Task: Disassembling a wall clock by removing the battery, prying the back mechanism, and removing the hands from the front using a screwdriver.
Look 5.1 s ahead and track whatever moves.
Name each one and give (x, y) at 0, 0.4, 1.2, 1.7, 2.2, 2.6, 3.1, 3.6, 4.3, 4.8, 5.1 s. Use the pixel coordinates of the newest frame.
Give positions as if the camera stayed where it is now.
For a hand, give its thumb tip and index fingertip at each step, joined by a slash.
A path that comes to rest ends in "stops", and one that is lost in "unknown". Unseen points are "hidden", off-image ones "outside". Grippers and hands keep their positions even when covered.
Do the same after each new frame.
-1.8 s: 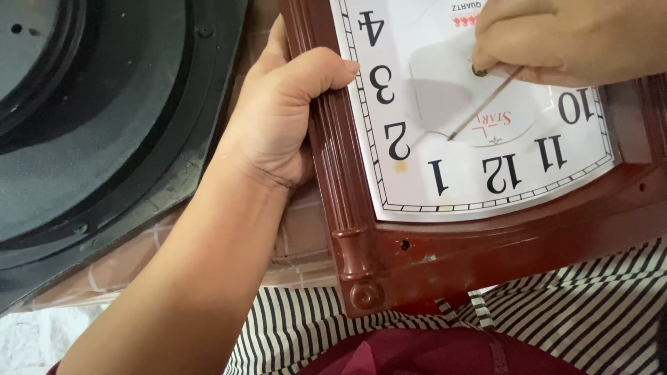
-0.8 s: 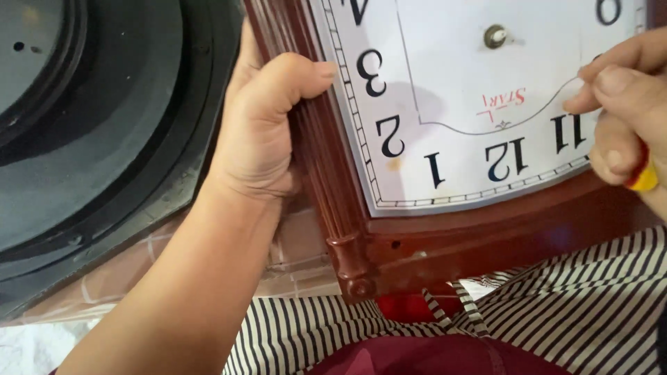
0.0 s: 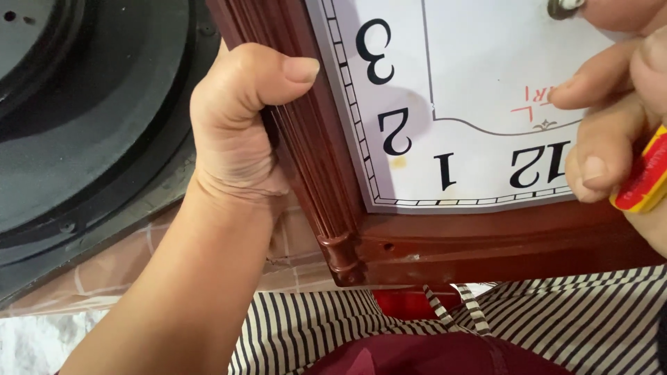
brown-framed wall clock: (500, 68) (498, 72) (495, 73) (485, 72) (484, 75) (484, 79) (482, 82) (483, 85) (486, 82) (484, 76) (484, 77)
yellow and red handled screwdriver: (644, 172) (636, 172) (617, 169) (597, 94) (554, 85) (550, 73) (547, 76) (531, 79) (552, 75) (536, 77) (531, 78)
left hand: (302, 74)/(272, 69) (299, 76)/(294, 53) (304, 79)/(293, 52) (336, 70)/(317, 25) (347, 71)/(334, 37) (347, 73)/(332, 34) (348, 71)/(330, 38) (350, 69)/(328, 37) (349, 67)/(332, 29) (348, 68)/(336, 22) (349, 67)/(336, 19)
right hand: (652, 53)/(587, 21) (637, 61)/(585, 24) (623, 63)/(571, 30) (545, 84)/(518, 53) (509, 78)/(504, 59) (489, 81)/(505, 64) (491, 77)/(504, 70) (495, 73)/(508, 63) (506, 71)/(517, 60) (498, 76)/(506, 58) (496, 80)/(502, 57)

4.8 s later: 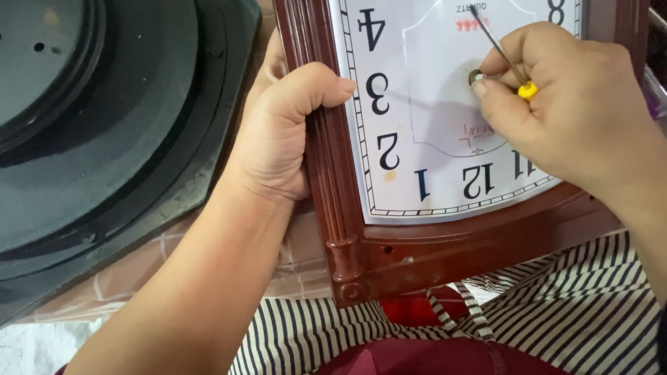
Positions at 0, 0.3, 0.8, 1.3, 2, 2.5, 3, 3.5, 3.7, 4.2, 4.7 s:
yellow and red handled screwdriver: (526, 89) (522, 90) (520, 94) (531, 92) (530, 89) (530, 90) (529, 86) (528, 81) (533, 81) (547, 80) (540, 73)
left hand: (340, 89)/(328, 48) (341, 89)/(329, 45) (341, 89)/(330, 46) (340, 88)/(329, 48) (344, 83)/(328, 48) (341, 77)/(329, 46) (341, 75)/(336, 32) (339, 77)/(335, 31) (342, 75)/(335, 29) (343, 75)/(339, 29) (345, 73)/(338, 35)
right hand: (489, 88)/(497, 72) (488, 92)/(493, 70) (485, 86)/(490, 76) (493, 83)/(489, 77) (481, 82)/(488, 76) (483, 81)/(490, 75) (486, 83)/(493, 73) (500, 89)/(494, 69) (504, 82)/(492, 68) (490, 81)/(493, 73) (482, 77)/(495, 78)

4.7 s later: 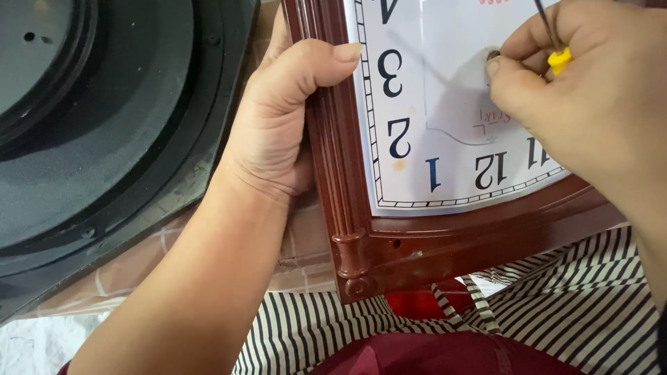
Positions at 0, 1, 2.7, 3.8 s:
brown-framed wall clock: (482, 81) (488, 85) (501, 66) (501, 66)
yellow and red handled screwdriver: (559, 57) (545, 54) (628, 59) hidden
left hand: (348, 59)/(341, 16) (349, 59)/(345, 9) (459, 18)/(466, 22) (492, 34)/(496, 22)
right hand: (495, 63)/(508, 63) (513, 59)/(506, 59) (566, 37)/(566, 33) outside

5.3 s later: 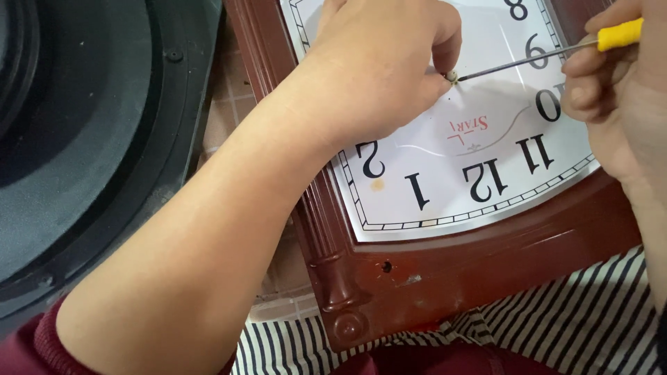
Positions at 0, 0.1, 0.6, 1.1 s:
left hand: (428, 78)/(440, 80) (427, 80)/(439, 81) (416, 71)/(435, 85) (417, 66)/(432, 85)
right hand: (634, 7)/(596, 33) (631, 8)/(591, 33) (632, 2)/(590, 33) outside/(589, 40)

